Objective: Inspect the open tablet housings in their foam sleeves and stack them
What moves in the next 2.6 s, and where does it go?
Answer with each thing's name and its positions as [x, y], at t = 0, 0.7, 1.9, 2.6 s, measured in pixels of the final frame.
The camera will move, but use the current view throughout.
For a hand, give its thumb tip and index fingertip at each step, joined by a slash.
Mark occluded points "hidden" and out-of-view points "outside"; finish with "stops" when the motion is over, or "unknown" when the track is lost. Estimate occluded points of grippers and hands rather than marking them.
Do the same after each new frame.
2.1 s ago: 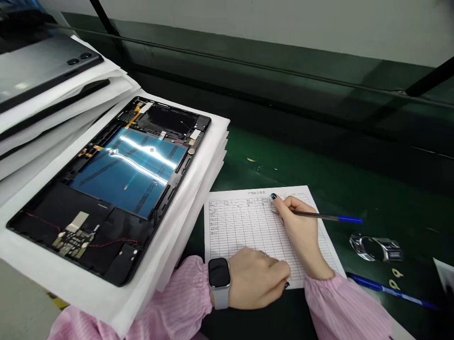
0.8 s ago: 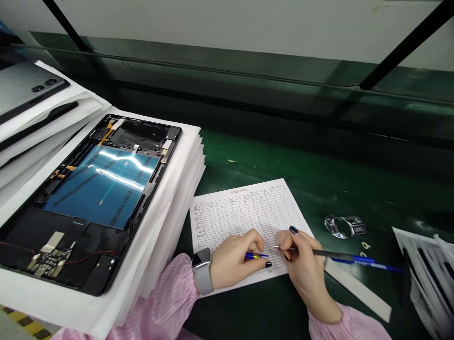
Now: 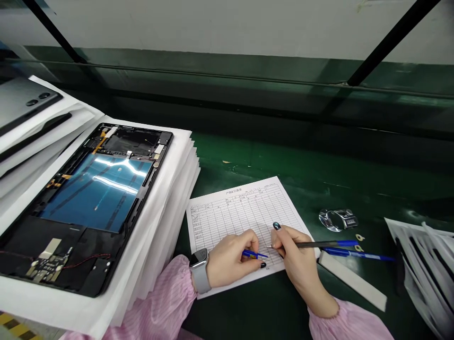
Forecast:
ballpoint pen with dark barrel and blue end: [316, 245] [275, 197] [318, 254] [300, 278]
left hand: [260, 264]/[254, 255] [261, 268]/[247, 264] [259, 264]/[252, 250] [265, 281]/[256, 270]
right hand: [274, 225]/[278, 249] [243, 189]/[251, 206] [280, 231]/[283, 258] [258, 261]/[240, 233]

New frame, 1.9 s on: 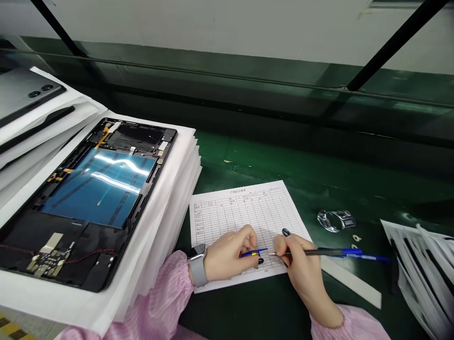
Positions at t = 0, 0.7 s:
ballpoint pen with dark barrel and blue end: [317, 252] [300, 276]
left hand: [258, 262]/[252, 249] [265, 279]/[256, 267]
right hand: [280, 230]/[282, 256] [259, 259]/[240, 232]

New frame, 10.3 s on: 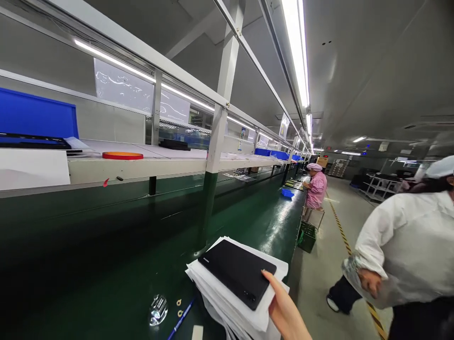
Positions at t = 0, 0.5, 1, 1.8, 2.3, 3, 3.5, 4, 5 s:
dark gray tablet housing on white foam sleeve: [238, 271] [179, 316] outside outside outside outside outside outside outside
dark gray tablet housing on white foam sleeve: hidden [226, 272] [226, 272] [226, 272] [226, 272] [238, 274] [238, 262] [235, 269] [244, 266]

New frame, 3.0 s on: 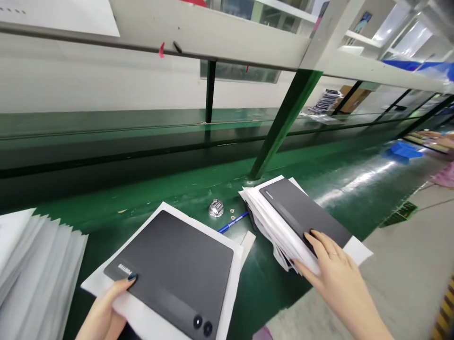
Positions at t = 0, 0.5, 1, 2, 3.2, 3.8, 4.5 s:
dark gray tablet housing on white foam sleeve: [304, 214] [312, 205] [300, 209] [319, 211] [300, 215] [302, 212] [303, 211]
right hand: [301, 252]/[304, 238] [336, 227]/[349, 235] [317, 236]/[320, 239] [350, 236]/[345, 235] [319, 256]/[296, 249] [336, 257]/[330, 253] [339, 246]/[336, 252]

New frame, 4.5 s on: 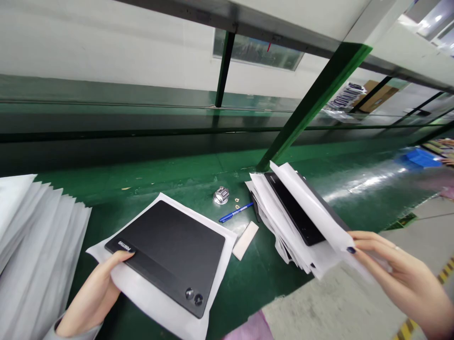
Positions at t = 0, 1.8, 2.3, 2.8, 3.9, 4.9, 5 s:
dark gray tablet housing on white foam sleeve: [169, 253] [160, 253] [156, 244] [160, 240] [161, 233] [156, 250] [159, 255]
dark gray tablet housing on white foam sleeve: [319, 208] [282, 191] stops
left hand: [136, 251]/[139, 235] [73, 248]/[111, 245] [122, 252]/[137, 248] [114, 242]/[137, 231] [102, 305]/[140, 250] [115, 274]/[131, 241] [119, 277]/[137, 243]
right hand: [354, 247]/[347, 251] [205, 207]/[205, 202] [189, 221]/[185, 221] unknown

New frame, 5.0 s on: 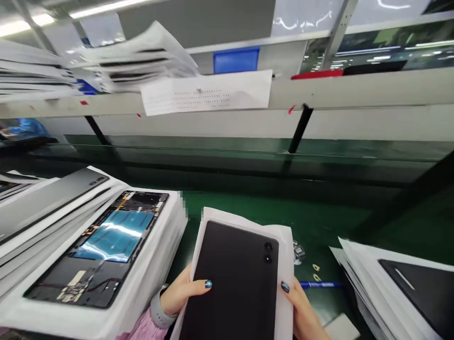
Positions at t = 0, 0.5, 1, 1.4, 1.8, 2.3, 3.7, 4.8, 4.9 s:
dark gray tablet housing on white foam sleeve: [233, 283] [238, 309] [239, 307] [231, 303] [234, 307] [237, 308] [231, 260] [226, 256] [226, 256]
left hand: [209, 283]/[217, 261] [210, 305]/[222, 279] [211, 303]/[223, 278] [217, 290]/[223, 272] [213, 294]/[221, 274] [213, 295]/[222, 276] [196, 242]/[218, 248] [207, 268]/[210, 256] [206, 269]/[210, 256]
right hand: [278, 278]/[270, 269] [292, 286]/[285, 288] [288, 284]/[281, 294] [268, 258]/[260, 259] [283, 267]/[267, 267] unknown

